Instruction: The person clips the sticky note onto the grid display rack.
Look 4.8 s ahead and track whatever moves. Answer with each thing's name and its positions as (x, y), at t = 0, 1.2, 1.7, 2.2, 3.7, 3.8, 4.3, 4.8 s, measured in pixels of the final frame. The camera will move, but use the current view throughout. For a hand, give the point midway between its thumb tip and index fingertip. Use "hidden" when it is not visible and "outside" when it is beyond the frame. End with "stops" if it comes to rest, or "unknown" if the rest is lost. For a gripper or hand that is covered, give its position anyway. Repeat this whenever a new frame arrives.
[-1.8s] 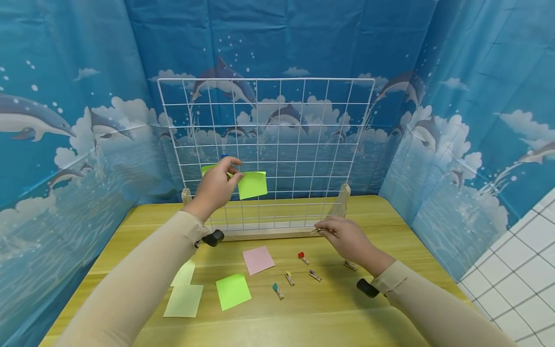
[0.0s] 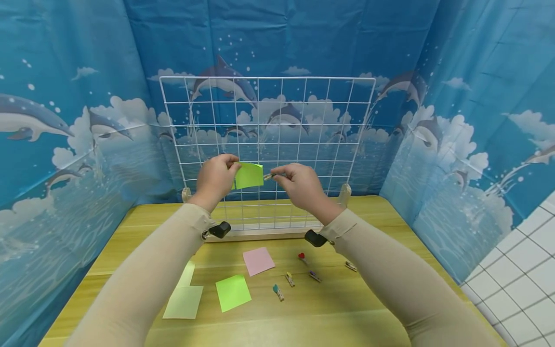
wooden clip with dark green heart: (269, 176) (251, 161) stops
right hand: (280, 175) (261, 157) stops

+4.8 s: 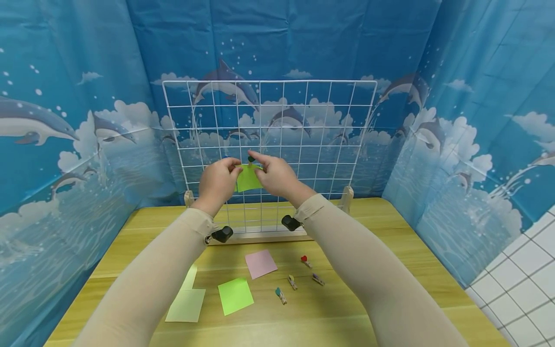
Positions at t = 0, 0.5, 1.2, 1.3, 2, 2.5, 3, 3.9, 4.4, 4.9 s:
left hand: (250, 165) (250, 166) (245, 167) (243, 168) (231, 176) (228, 184) (232, 195) (247, 218) (251, 225) (255, 232)
right hand: (259, 159) (259, 160) (261, 161) (263, 161) (276, 170) (289, 183) (301, 195) (318, 208) (325, 214) (330, 225)

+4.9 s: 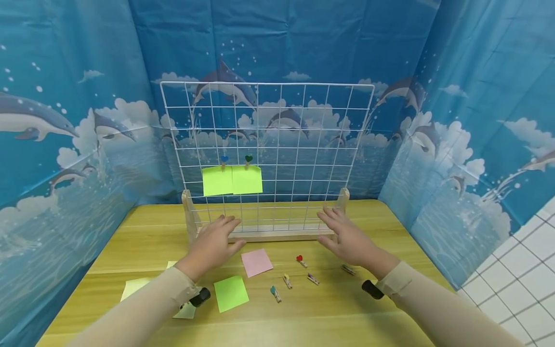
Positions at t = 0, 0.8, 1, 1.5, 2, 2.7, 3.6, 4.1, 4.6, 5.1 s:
left hand: (252, 231) (255, 240) (257, 243) (258, 250) (257, 252) (259, 257) (260, 259) (260, 261) (262, 261) (263, 257)
right hand: (326, 225) (337, 250) (342, 254) (349, 267) (350, 270) (352, 271) (352, 272) (352, 273) (355, 275) (358, 272)

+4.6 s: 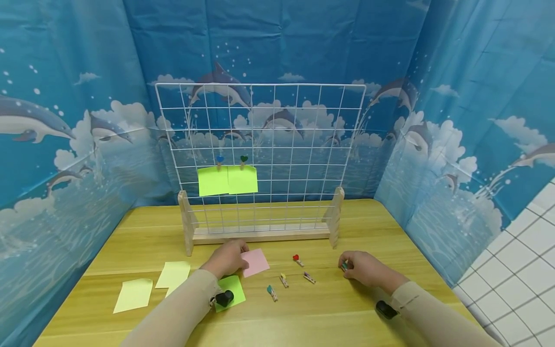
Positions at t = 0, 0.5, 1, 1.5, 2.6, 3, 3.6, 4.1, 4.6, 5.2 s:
pink sticky note: (254, 262) (254, 262) (257, 259) (259, 249) (268, 236) (272, 228) (274, 214) (273, 200) (269, 189) (267, 182)
wooden clip with teal heart: (344, 266) (348, 265) (346, 263) (344, 260) (342, 253) (340, 251) (341, 244) (337, 241) (334, 234) (327, 221)
left hand: (258, 260) (259, 256) (262, 249) (266, 240) (274, 223) (276, 217) (277, 202) (275, 185) (271, 175) (268, 169)
right hand: (350, 272) (353, 270) (353, 266) (353, 261) (351, 254) (350, 252) (352, 244) (348, 240) (345, 235) (339, 222)

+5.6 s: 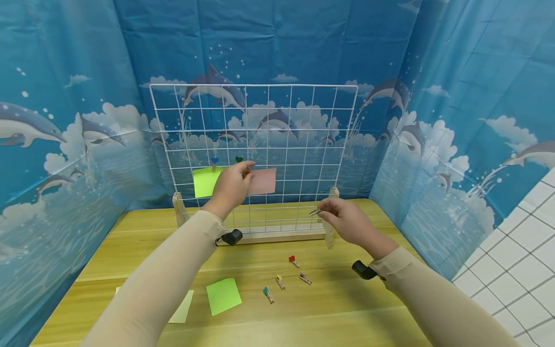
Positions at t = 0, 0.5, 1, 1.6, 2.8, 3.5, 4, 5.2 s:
wooden clip with teal heart: (315, 212) (303, 200) (291, 183) (279, 165) (275, 163) stops
right hand: (327, 213) (315, 201) (301, 184) (290, 164) (284, 161) (281, 161) (279, 160) (279, 157)

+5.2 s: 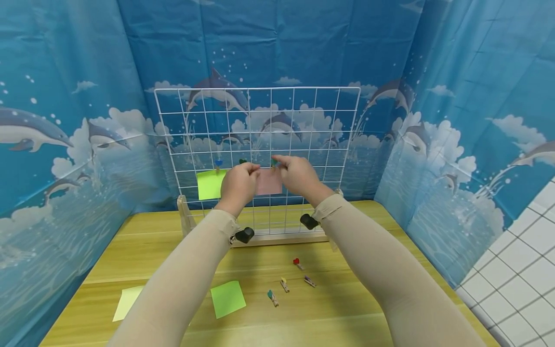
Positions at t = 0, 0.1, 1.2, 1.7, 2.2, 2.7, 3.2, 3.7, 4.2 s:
left hand: (269, 169) (269, 169) (270, 169) (270, 171) (269, 171) (266, 173) (256, 186) (237, 205) (213, 226)
right hand: (282, 159) (282, 159) (281, 161) (281, 161) (282, 161) (283, 161) (290, 172) (298, 193) (302, 217)

